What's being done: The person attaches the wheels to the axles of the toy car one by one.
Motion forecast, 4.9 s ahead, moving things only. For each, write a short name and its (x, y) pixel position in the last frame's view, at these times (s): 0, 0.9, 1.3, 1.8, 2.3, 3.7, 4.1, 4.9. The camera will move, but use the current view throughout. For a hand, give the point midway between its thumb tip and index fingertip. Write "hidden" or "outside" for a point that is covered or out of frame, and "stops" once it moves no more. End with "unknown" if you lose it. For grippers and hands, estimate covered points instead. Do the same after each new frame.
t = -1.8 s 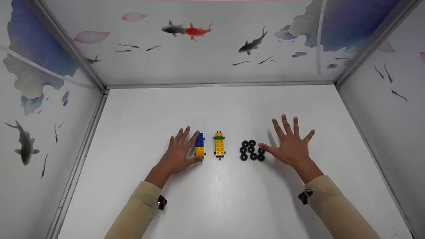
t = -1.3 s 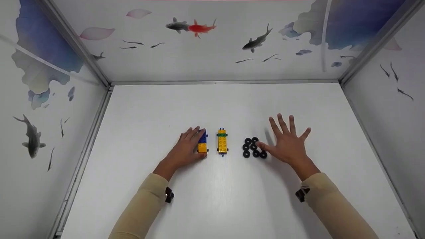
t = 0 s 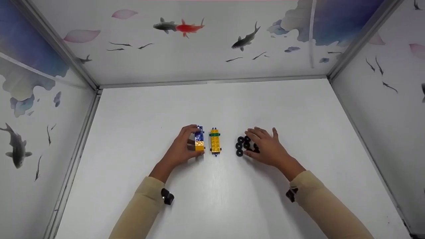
blue and yellow toy car: (199, 139) (201, 136) (201, 136) (201, 135) (201, 136) (204, 138) (207, 138) (212, 140)
black toy wheel: (240, 153) (240, 153) (240, 153) (240, 153) (240, 153) (239, 148) (238, 138) (229, 131)
left hand: (206, 142) (209, 141) (209, 137) (208, 136) (206, 134) (209, 136) (211, 137) (216, 139)
right hand: (248, 143) (243, 149) (241, 150) (240, 150) (240, 151) (240, 150) (239, 139) (230, 133)

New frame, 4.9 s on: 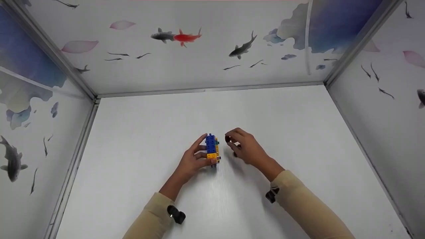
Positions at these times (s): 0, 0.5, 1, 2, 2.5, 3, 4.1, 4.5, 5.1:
black toy wheel: (228, 139) (223, 138) (222, 139) (221, 141) (221, 143) (221, 144) (222, 143) (220, 142) (217, 141)
right hand: (229, 142) (225, 141) (224, 141) (223, 143) (223, 145) (223, 146) (224, 145) (228, 146) (241, 153)

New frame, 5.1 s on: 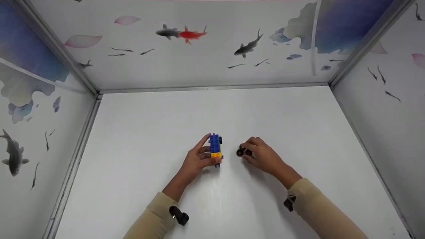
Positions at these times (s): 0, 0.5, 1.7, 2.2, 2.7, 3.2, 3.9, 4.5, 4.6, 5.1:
black toy wheel: hidden (250, 157) (250, 157) (248, 155) (244, 154) (238, 154) (232, 150) (229, 153) stops
right hand: (244, 152) (250, 159) (249, 160) (248, 157) (244, 156) (239, 156) (233, 153) (230, 154) stops

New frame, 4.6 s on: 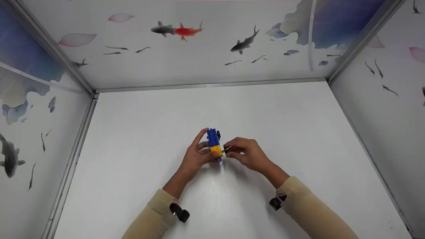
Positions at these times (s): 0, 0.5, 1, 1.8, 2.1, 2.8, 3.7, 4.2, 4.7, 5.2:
right hand: (227, 152) (227, 152) (226, 153) (226, 155) (226, 155) (226, 154) (227, 141) (225, 129) (221, 130) (220, 130)

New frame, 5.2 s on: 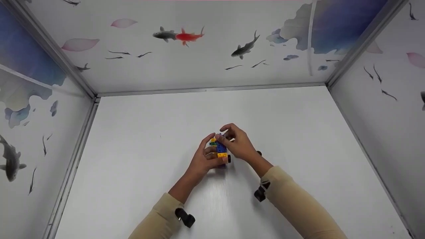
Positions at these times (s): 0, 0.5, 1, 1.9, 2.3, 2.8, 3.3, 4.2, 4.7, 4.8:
blue and yellow toy car: (222, 148) (222, 148) (221, 148) (219, 147) (218, 153) (216, 157) (215, 158) (220, 152) stops
black toy wheel: hidden hidden hidden (228, 154) (223, 164) (213, 169) (210, 169) hidden hidden hidden
black toy wheel: (229, 159) (228, 159) (225, 159) (210, 155) (207, 153) hidden hidden hidden hidden hidden
left hand: (224, 145) (223, 146) (218, 144) (208, 138) (209, 136) (211, 136) (214, 137) (223, 150) stops
right hand: (221, 134) (223, 134) (225, 133) (225, 146) (223, 156) (220, 163) (221, 163) (223, 155) stops

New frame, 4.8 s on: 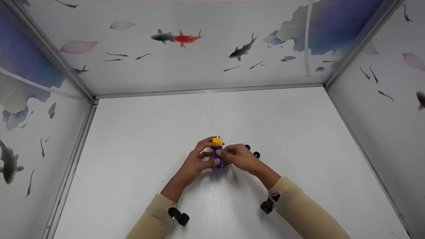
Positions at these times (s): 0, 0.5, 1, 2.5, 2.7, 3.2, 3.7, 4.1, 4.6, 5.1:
black toy wheel: (256, 162) (256, 162) (256, 162) (256, 162) (256, 162) (256, 161) (256, 160) (254, 154) (246, 147) (241, 143)
left hand: (222, 153) (222, 153) (220, 149) (215, 147) stops
right hand: (221, 155) (220, 157) (220, 157) (253, 157) (256, 160) (257, 163) (257, 163) (254, 156) (247, 150) (243, 146)

